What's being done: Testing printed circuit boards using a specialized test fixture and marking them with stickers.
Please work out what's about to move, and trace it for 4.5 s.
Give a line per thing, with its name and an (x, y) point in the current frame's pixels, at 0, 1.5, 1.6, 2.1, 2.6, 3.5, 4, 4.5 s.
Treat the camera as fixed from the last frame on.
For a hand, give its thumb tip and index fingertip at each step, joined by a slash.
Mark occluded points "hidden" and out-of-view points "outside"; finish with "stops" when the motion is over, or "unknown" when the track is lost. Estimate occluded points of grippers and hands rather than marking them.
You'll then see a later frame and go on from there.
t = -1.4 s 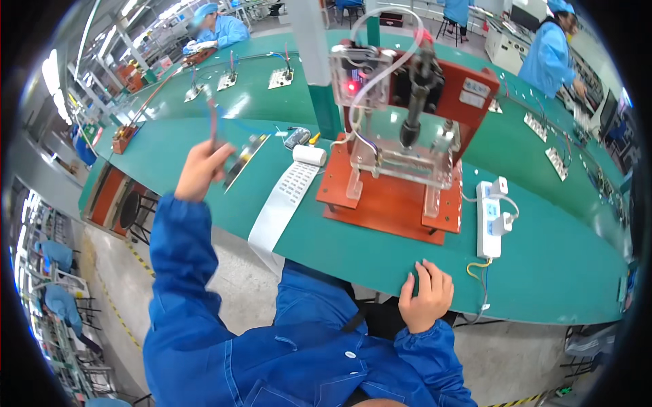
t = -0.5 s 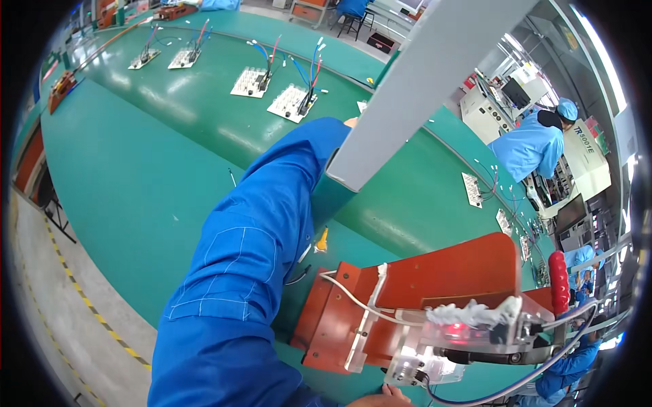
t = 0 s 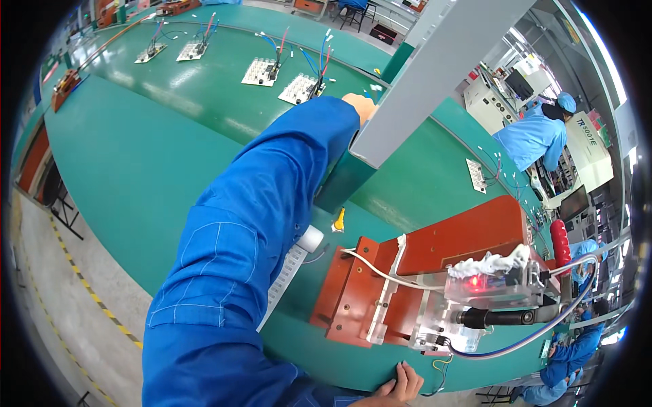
white circuit board with wires: hidden (457, 279) (445, 284) (454, 280) (394, 320) (354, 342) (366, 343) (390, 316)
left hand: (371, 129)/(371, 125) outside outside outside (381, 364)/(383, 365) outside/(386, 374) outside/(390, 366) (378, 392)/(414, 371)
right hand: (389, 382)/(400, 367) outside/(522, 383) outside/(507, 391) (502, 396)/(496, 382) (476, 400)/(473, 390) (331, 393)/(341, 366) (348, 390)/(335, 374) (388, 345)/(365, 357)

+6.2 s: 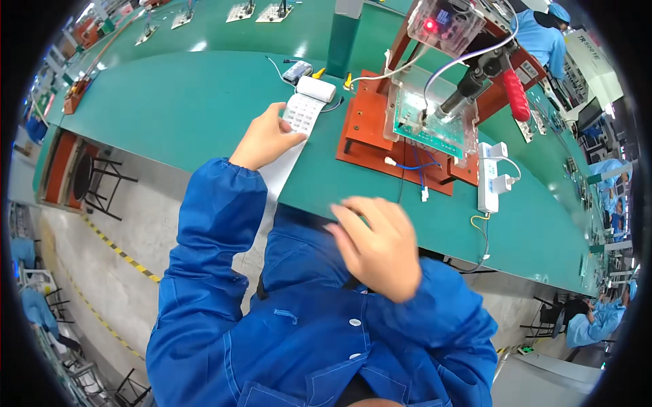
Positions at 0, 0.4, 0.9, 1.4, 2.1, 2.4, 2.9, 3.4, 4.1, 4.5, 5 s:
white circuit board with wires: (432, 132) (432, 132) (432, 132) (432, 132) (432, 132) (432, 132) (432, 132) (432, 154) (390, 227) stops
red-handled fixture clamp lever: (515, 94) (515, 94) (515, 94) (515, 94) (511, 97) (521, 103) (503, 18) stops
white sticker roll strip: (298, 122) (296, 128) (295, 134) (297, 127) (292, 134) stops
left hand: (303, 139)/(284, 113) (292, 160)/(279, 125) (303, 148)/(293, 113) (291, 132)/(283, 114) (344, 205)/(344, 196) (344, 207)/(345, 198) (344, 203)/(343, 197) (331, 189)/(332, 176) (368, 250)/(389, 198) stops
right hand: (337, 236)/(338, 209) (299, 156)/(298, 141) (304, 149)/(303, 133) (298, 153)/(298, 147) (492, 95)/(512, 64) (518, 105)/(533, 73) (454, 139)/(467, 133) (460, 165)/(469, 148) (425, 220)/(426, 217) (418, 218)/(420, 215) (418, 218)/(420, 213)

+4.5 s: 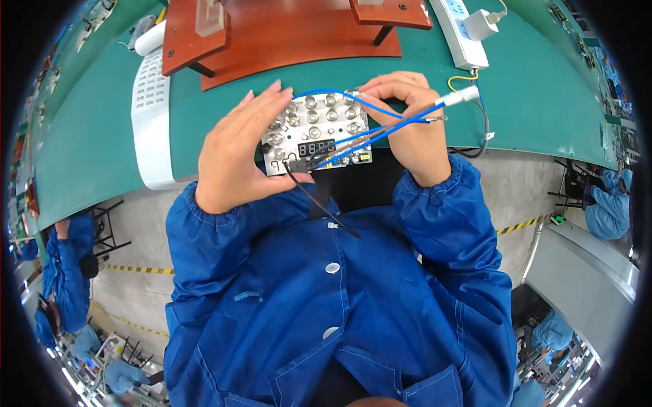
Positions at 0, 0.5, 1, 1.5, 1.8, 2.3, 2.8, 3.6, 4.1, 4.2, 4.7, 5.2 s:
white circuit board with wires: (317, 132) (318, 133) (320, 132) (327, 126) (286, 157) (98, 27) (120, 2) outside stops
left hand: (303, 172)/(294, 94) (308, 177)/(295, 94) (304, 171)/(296, 96) (310, 169)/(296, 92) (262, 205)/(248, 119) (93, 31)/(94, 29) (162, 120)/(148, 102) (181, 199)/(150, 181) (192, 156)/(176, 153) (198, 148)/(182, 148) (212, 152)/(189, 156) (211, 149)/(194, 155)
right hand: (361, 103)/(364, 98) (363, 103)/(363, 96) (374, 116)/(375, 103) (385, 136)/(376, 121) (394, 125)/(388, 119) (377, 120)/(377, 116) (518, 120)/(515, 110) outside outside outside outside outside

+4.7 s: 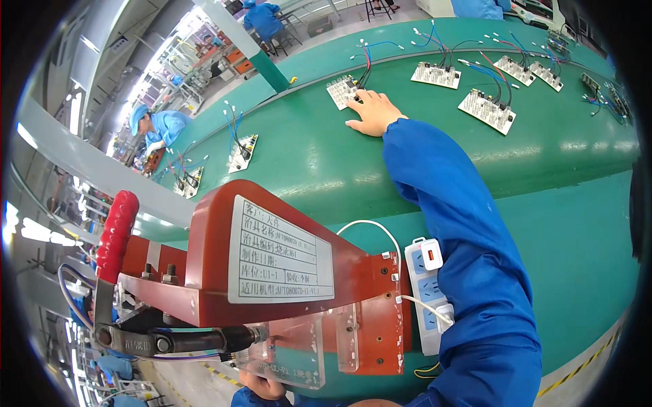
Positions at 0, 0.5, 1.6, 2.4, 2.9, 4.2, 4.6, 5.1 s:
white circuit board with wires: (344, 92) (343, 92) (371, 97) outside outside (301, 328) (316, 313) (299, 331)
left hand: (281, 369)/(266, 364) (279, 372)/(269, 365) (276, 362)/(274, 355) outside outside (44, 190)/(71, 142) (163, 121)/(166, 118) (232, 364)/(222, 367)
right hand: (350, 124)/(348, 104) (348, 123)/(359, 106) (431, 123)/(423, 116) outside outside (295, 317)/(297, 306) (308, 306)/(308, 282) (317, 325)/(336, 303)

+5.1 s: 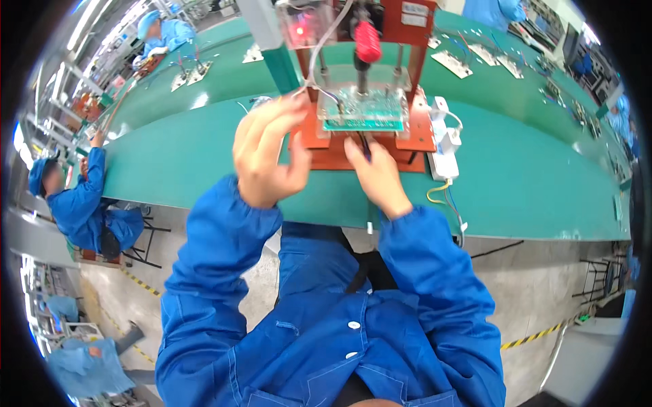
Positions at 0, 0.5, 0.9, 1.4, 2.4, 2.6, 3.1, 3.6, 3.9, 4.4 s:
white circuit board with wires: (364, 113) (364, 113) (364, 113) (364, 113) (364, 113) (364, 113) (364, 113) (364, 113) (364, 113) (350, 118)
red-handled fixture clamp lever: (367, 43) (367, 43) (367, 43) (367, 43) (367, 43) (355, 38) (375, 35) (385, 8) outside outside
left hand: (291, 133)/(298, 113) (266, 172)/(247, 145) (271, 172)/(260, 143) (228, 213)/(221, 191) (335, 223)/(331, 196) (327, 220)/(321, 199) (199, 200)/(239, 186) (314, 194)/(308, 194) (318, 194)/(308, 201) (324, 201)/(309, 209)
right hand: (348, 143)/(356, 141) (280, 188)/(276, 180) (263, 160)/(258, 154) (405, 173)/(407, 149) (453, 128)/(484, 81) (373, 83)/(376, 16) (368, 46)/outside (389, 4)/outside outside (383, 125)/(371, 116)

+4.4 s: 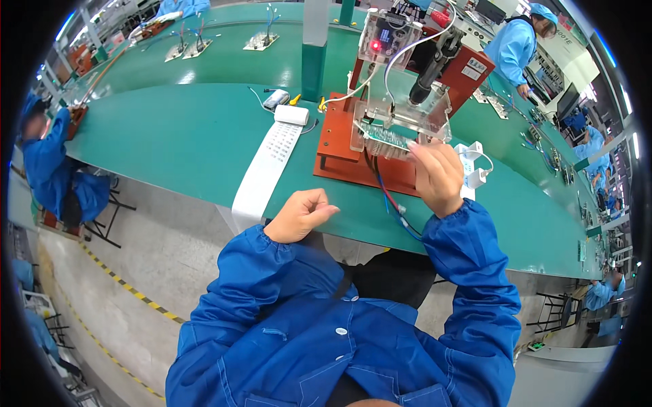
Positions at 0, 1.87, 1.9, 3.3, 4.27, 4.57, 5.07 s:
white circuit board with wires: (390, 139) (366, 223) (366, 222) (376, 233) (276, 36) (286, 28) hidden
left hand: (334, 210)/(319, 215) (335, 255)/(352, 198) (335, 255)/(352, 198) (364, 266)/(365, 254) (262, 51)/(260, 46) (303, 194)/(299, 198) (283, 222)/(284, 223)
right hand: (415, 153)/(413, 144) (386, 219)/(389, 217) (386, 219)/(390, 217) (389, 234)/(391, 218) (399, 251)/(402, 237) (503, 206)/(506, 196) (461, 113)/(462, 95)

